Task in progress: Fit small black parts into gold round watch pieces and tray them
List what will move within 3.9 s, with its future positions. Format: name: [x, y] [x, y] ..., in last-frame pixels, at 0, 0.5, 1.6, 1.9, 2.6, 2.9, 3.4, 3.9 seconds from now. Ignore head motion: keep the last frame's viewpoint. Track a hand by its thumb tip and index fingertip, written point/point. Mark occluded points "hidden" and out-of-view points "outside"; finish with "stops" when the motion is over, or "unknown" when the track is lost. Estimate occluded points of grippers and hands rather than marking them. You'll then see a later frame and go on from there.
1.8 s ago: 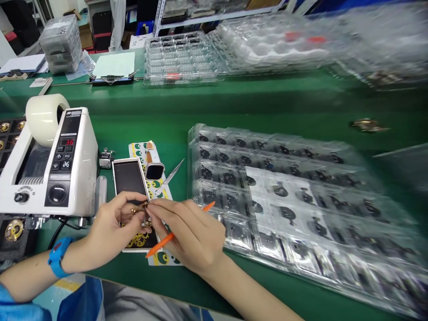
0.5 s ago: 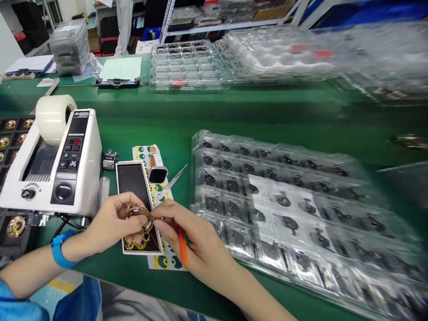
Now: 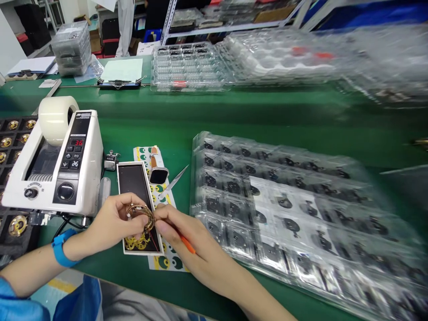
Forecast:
orange plastic stick: [187, 243] [188, 236] [189, 231] [190, 230] [185, 221] [182, 219] [181, 218] [185, 216]
gold round watch piece: [140, 218] [143, 214] [151, 214] [153, 215] [159, 227] [155, 224] stops
left hand: [154, 224]/[145, 217] [158, 213]/[148, 217] [42, 226]/[52, 238] [48, 247]/[50, 267] [158, 227]/[135, 244] [157, 227]/[136, 244] [154, 223]/[135, 241] [131, 203]/[122, 216]
right hand: [155, 219]/[155, 235] [158, 214]/[167, 238] unknown

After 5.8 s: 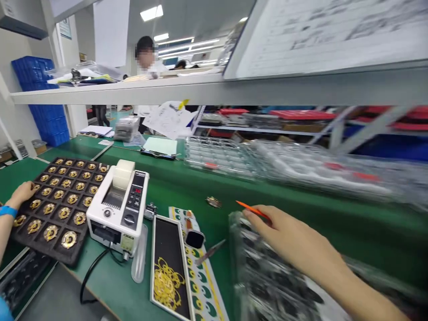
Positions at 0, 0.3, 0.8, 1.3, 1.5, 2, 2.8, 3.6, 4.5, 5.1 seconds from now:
orange plastic stick: [254, 211] [277, 264] [294, 285] [288, 311] [269, 313] [230, 318] [230, 313] outside [231, 302] outside
gold round watch piece: [34, 187] [46, 175] [205, 268] [187, 243] [192, 246] [184, 246] [189, 256] [186, 266] [191, 269] [183, 240]
left hand: [41, 183]/[38, 184] [46, 176]/[45, 177] [214, 270]/[200, 259] [192, 247]/[192, 230] [191, 250]/[197, 236] [186, 245]/[187, 235] [192, 253]/[198, 247] [197, 271]/[196, 267] [189, 282]/[201, 264] [191, 251]/[184, 234]
right hand: [243, 212]/[242, 217] [264, 259]/[258, 263] [299, 265]/[248, 265] [250, 287]/[238, 287] [233, 290]/[221, 283] [226, 312]/[196, 292] [224, 301]/[198, 280] [214, 284]/[206, 279] [208, 280]/[209, 292] [233, 317]/[226, 309]

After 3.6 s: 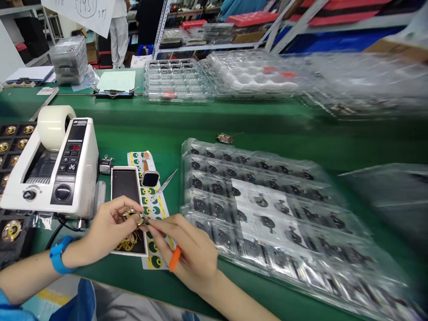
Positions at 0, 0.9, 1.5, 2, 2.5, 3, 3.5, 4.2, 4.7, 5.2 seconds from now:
orange plastic stick: [175, 258] [170, 237] [190, 252] [404, 306] [330, 271] [184, 208] [177, 209] [162, 210] [164, 209] [167, 217]
gold round watch piece: [132, 218] [140, 215] [127, 194] [126, 196] [137, 203] [145, 209] [146, 211] [142, 209] [142, 210] [138, 213]
small black part: hidden hidden hidden [359, 283] [251, 235] [149, 209] [146, 211] [143, 208] hidden hidden
left hand: [142, 219]/[142, 214] [139, 227]/[148, 207] [135, 203]/[129, 186] [128, 196]/[126, 184] [142, 210]/[143, 193] [140, 220]/[153, 199] [141, 224]/[155, 202] [145, 213]/[151, 203] [145, 211]/[151, 205] [151, 218]/[138, 210]
right hand: [156, 226]/[149, 226] [152, 223]/[153, 234] [172, 248]/[166, 247] [376, 286]/[342, 272] [262, 240]/[251, 243] [155, 209]/[157, 218] [154, 209]/[155, 219] [150, 208]/[151, 217] [150, 206]/[151, 214] unknown

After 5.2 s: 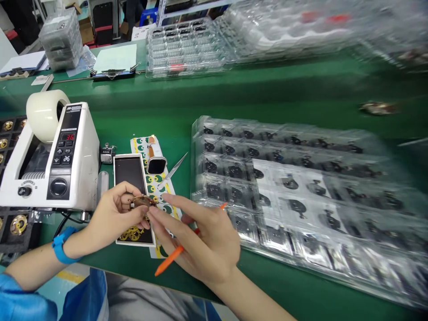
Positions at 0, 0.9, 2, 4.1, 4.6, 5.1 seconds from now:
orange plastic stick: [173, 208] [179, 226] [192, 246] hidden [177, 230] [178, 231]
gold round watch piece: [141, 204] [139, 208] [136, 213] hidden [149, 243] [151, 240]
left hand: [156, 209]/[141, 201] [146, 210]/[148, 200] [146, 215]/[140, 213] [55, 235]/[56, 261] [143, 240]/[134, 266] [142, 236]/[136, 262]

